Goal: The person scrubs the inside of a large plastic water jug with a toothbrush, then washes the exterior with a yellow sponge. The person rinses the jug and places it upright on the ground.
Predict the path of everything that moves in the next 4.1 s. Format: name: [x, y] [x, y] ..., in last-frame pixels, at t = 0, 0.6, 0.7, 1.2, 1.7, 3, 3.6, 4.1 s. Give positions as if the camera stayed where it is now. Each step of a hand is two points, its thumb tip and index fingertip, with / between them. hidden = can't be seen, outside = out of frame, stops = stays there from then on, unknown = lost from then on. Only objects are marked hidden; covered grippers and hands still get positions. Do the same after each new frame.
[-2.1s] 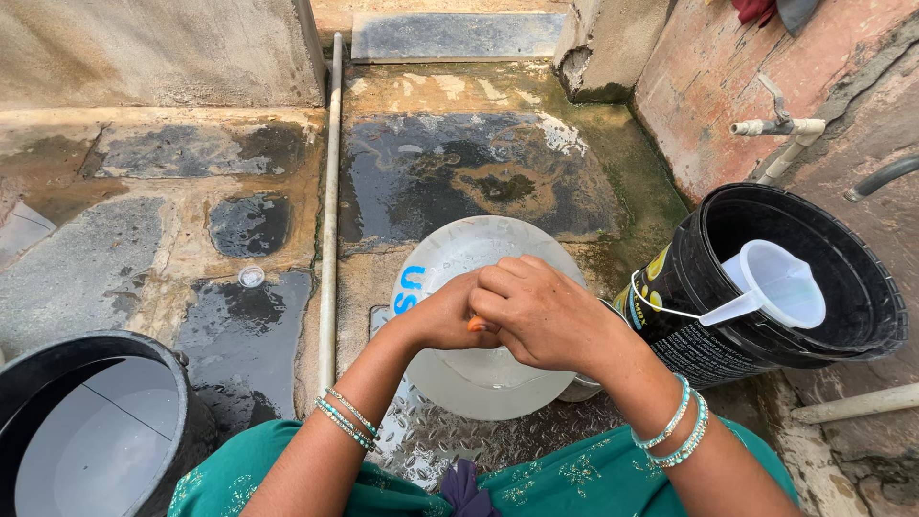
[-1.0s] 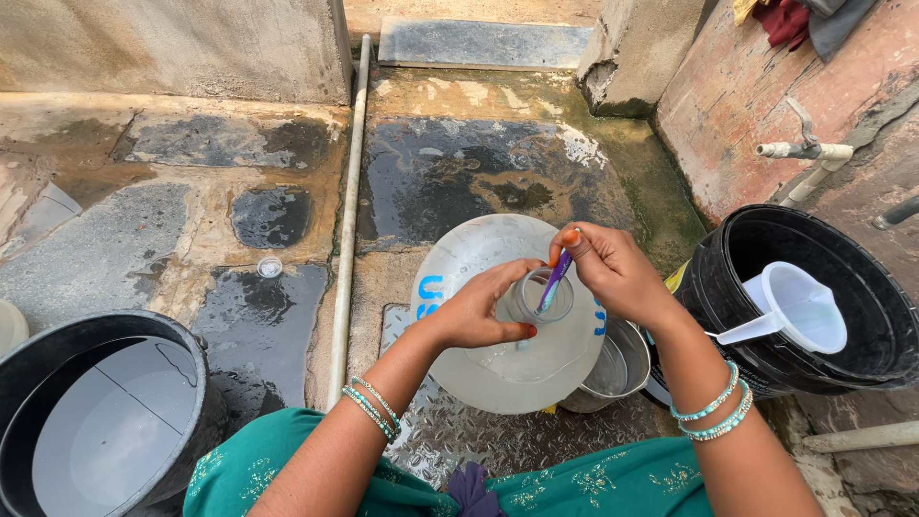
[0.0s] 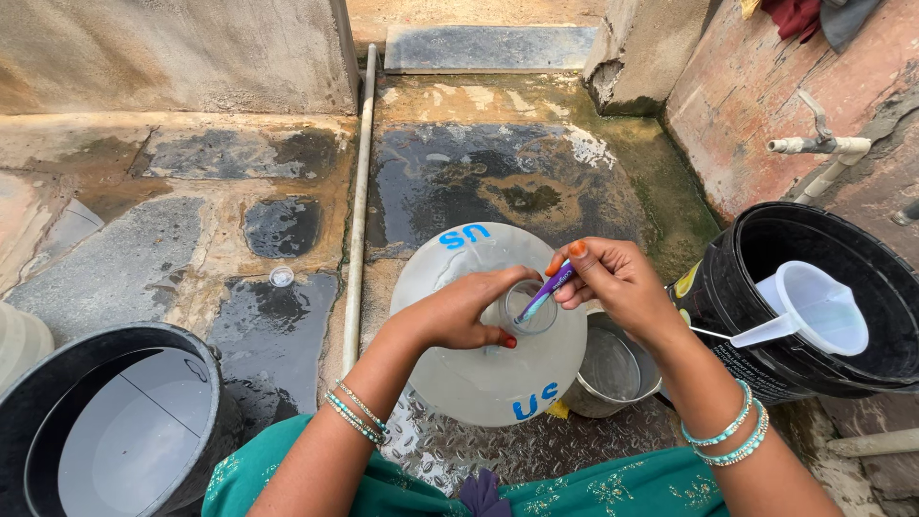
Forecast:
purple toothbrush: [541, 296] [539, 283] [565, 264] [552, 272] [635, 254] [554, 272] [540, 282] [549, 278]
left hand: [511, 349]/[537, 281] [512, 342]/[532, 252] [509, 350]/[532, 252] [511, 353]/[530, 260] [512, 335]/[516, 250] [515, 326]/[519, 260] [488, 333]/[523, 265] [490, 331]/[522, 268]
right hand: [576, 248]/[553, 268] [560, 227]/[546, 254] [609, 211]/[586, 237] [575, 217]/[561, 246] [700, 220]/[661, 227] [581, 246]/[570, 254] [552, 252]/[546, 259] [564, 253]/[559, 260]

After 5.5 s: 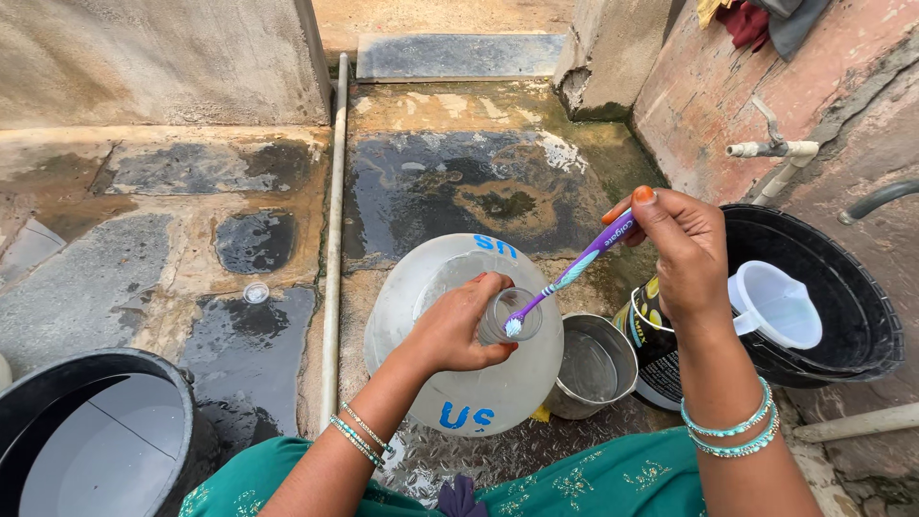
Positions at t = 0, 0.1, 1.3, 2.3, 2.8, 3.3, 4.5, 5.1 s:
purple toothbrush: [576, 267] [544, 276] [515, 297] [515, 300] [511, 302] [522, 285] [514, 293] [501, 317]
left hand: [508, 350]/[507, 293] [511, 350]/[509, 292] [494, 346]/[506, 288] [514, 349]/[509, 291] [519, 348]/[505, 292] [515, 344]/[501, 287] [513, 331]/[496, 269] [484, 378]/[505, 307]
right hand: [634, 199]/[607, 217] [585, 234]/[567, 246] [534, 261]/[525, 276] [527, 257]/[523, 274] [520, 263]/[517, 279] [553, 246]/[538, 262] [537, 259]/[526, 272] [510, 296]/[509, 296]

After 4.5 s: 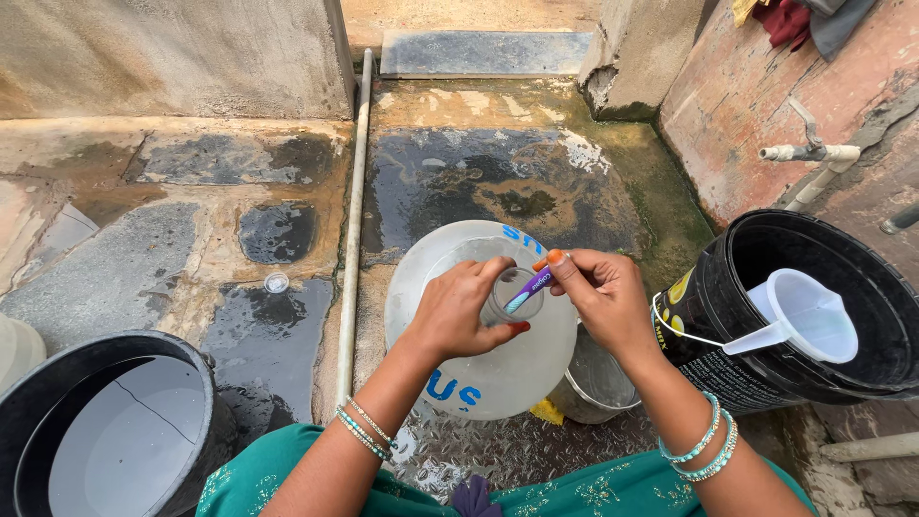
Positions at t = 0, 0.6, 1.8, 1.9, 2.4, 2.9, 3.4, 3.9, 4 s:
large translucent plastic water jug with blue lettering: [481, 319] [468, 332] [473, 315] [480, 315] [468, 323] [485, 321] stops
purple toothbrush: [527, 290] [514, 315] [543, 277] [530, 283] [567, 283] [577, 281] [603, 273] [584, 288] [572, 290]
left hand: [525, 329]/[509, 266] [493, 375]/[517, 304] [489, 386]/[499, 250] [511, 362]/[511, 260] [488, 348]/[491, 280] [505, 347]/[514, 281] [511, 346]/[519, 279] [524, 352]/[520, 283] [525, 352]/[520, 285]
right hand: [552, 257]/[540, 270] [525, 294]/[523, 293] [574, 246]/[563, 256] [546, 260]/[539, 267] [633, 229]/[603, 243] [621, 235]/[605, 247] [659, 221]/[629, 240] [620, 255]/[609, 267] [600, 262]/[589, 270]

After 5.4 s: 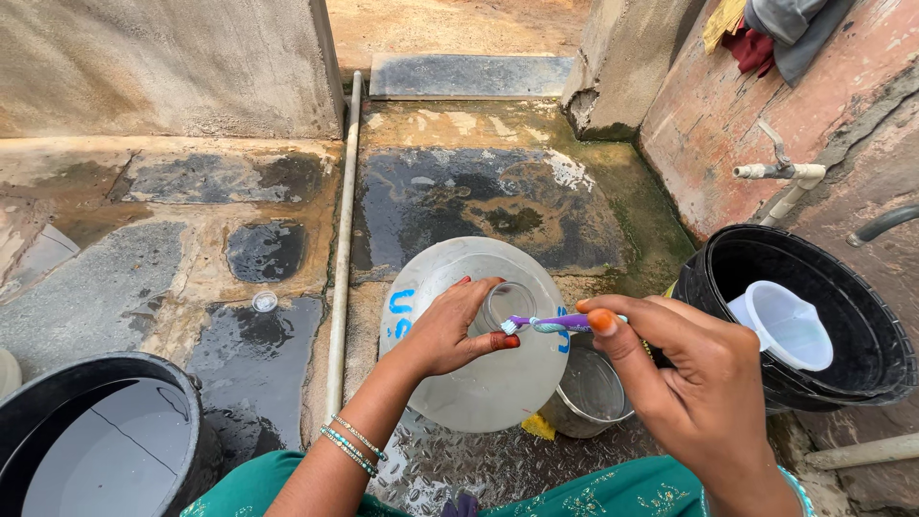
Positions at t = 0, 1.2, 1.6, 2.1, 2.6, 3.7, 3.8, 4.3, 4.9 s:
purple toothbrush: [561, 323] [533, 301] [564, 298] [555, 306] [526, 308] [520, 312] [557, 303] [547, 307] [563, 316]
left hand: [518, 348]/[501, 281] [514, 363]/[507, 293] [517, 360]/[510, 293] [512, 358]/[506, 294] [499, 365]/[494, 296] [495, 367]/[506, 301] [495, 367]/[505, 302] [493, 366]/[506, 302] [508, 369]/[512, 310]
right hand: [604, 322]/[595, 306] [551, 269]/[547, 283] [583, 263]/[578, 281] [574, 281]/[571, 293] [553, 261]/[544, 282] [531, 263]/[530, 285] [592, 252]/[580, 276] [576, 271]/[568, 289] [580, 289]/[577, 304]

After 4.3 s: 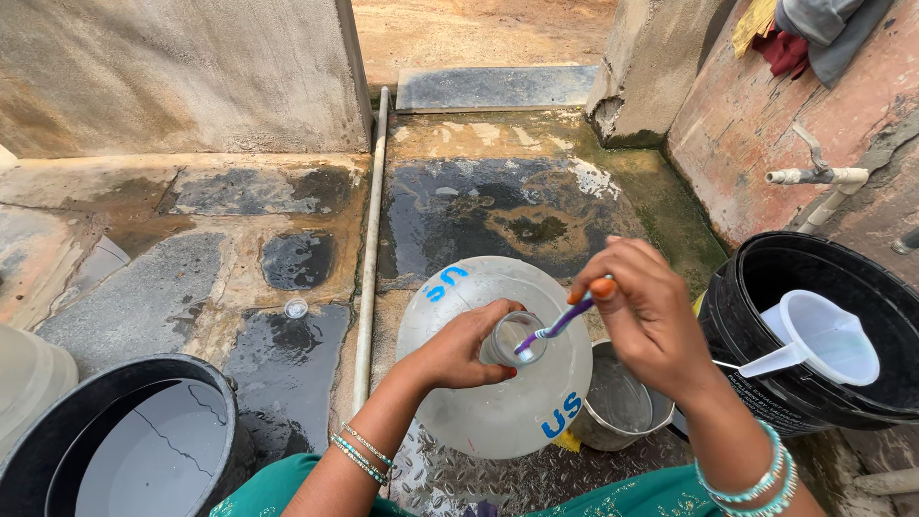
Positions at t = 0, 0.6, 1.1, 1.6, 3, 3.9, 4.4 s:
purple toothbrush: [563, 319] [578, 328] [552, 320] [536, 330] [522, 315] [563, 316] [566, 329]
left hand: [512, 377]/[525, 313] [527, 381]/[531, 322] [531, 372]/[532, 308] [520, 383]/[532, 323] [507, 374]/[533, 311] [501, 371]/[526, 316] [510, 380]/[537, 327]
right hand: [592, 283]/[585, 301] [594, 302]/[592, 316] [571, 277]/[570, 298] [546, 286]/[547, 302] [543, 273]/[539, 285] [607, 275]/[596, 294] [612, 283]/[601, 303]

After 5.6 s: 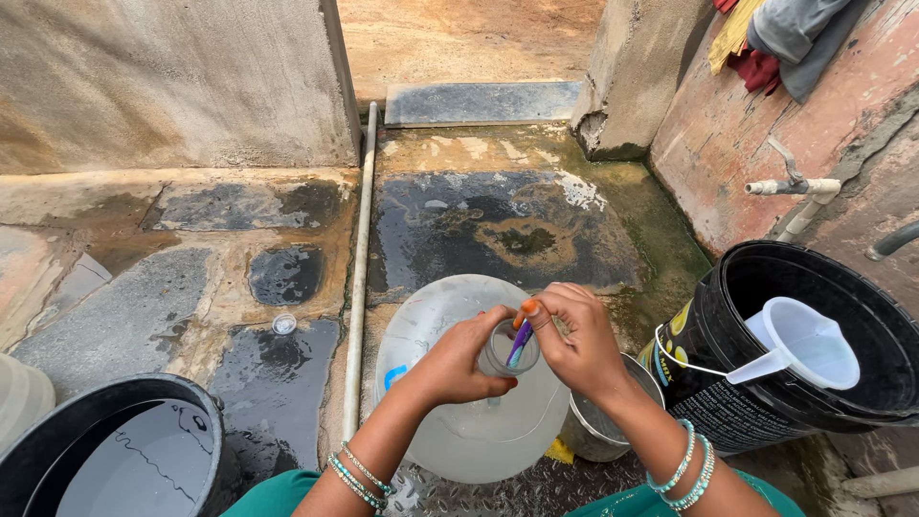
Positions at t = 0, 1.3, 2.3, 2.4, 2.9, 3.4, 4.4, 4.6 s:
purple toothbrush: [520, 343] [571, 314] [547, 324] [569, 326] [564, 330] [569, 326] [565, 304] [535, 317]
left hand: [512, 387]/[519, 324] [510, 376]/[517, 316] [527, 384]/[512, 325] [527, 383]/[511, 321] [538, 387]/[522, 330] [532, 369]/[505, 309] [516, 376]/[513, 317] [516, 373]/[511, 311]
right hand: [529, 296]/[531, 313] [616, 267]/[604, 291] [581, 276]/[572, 296] [611, 281]/[598, 300] [589, 295]/[589, 314] [606, 289]/[600, 307] [619, 240]/[593, 268] [569, 265]/[555, 285]

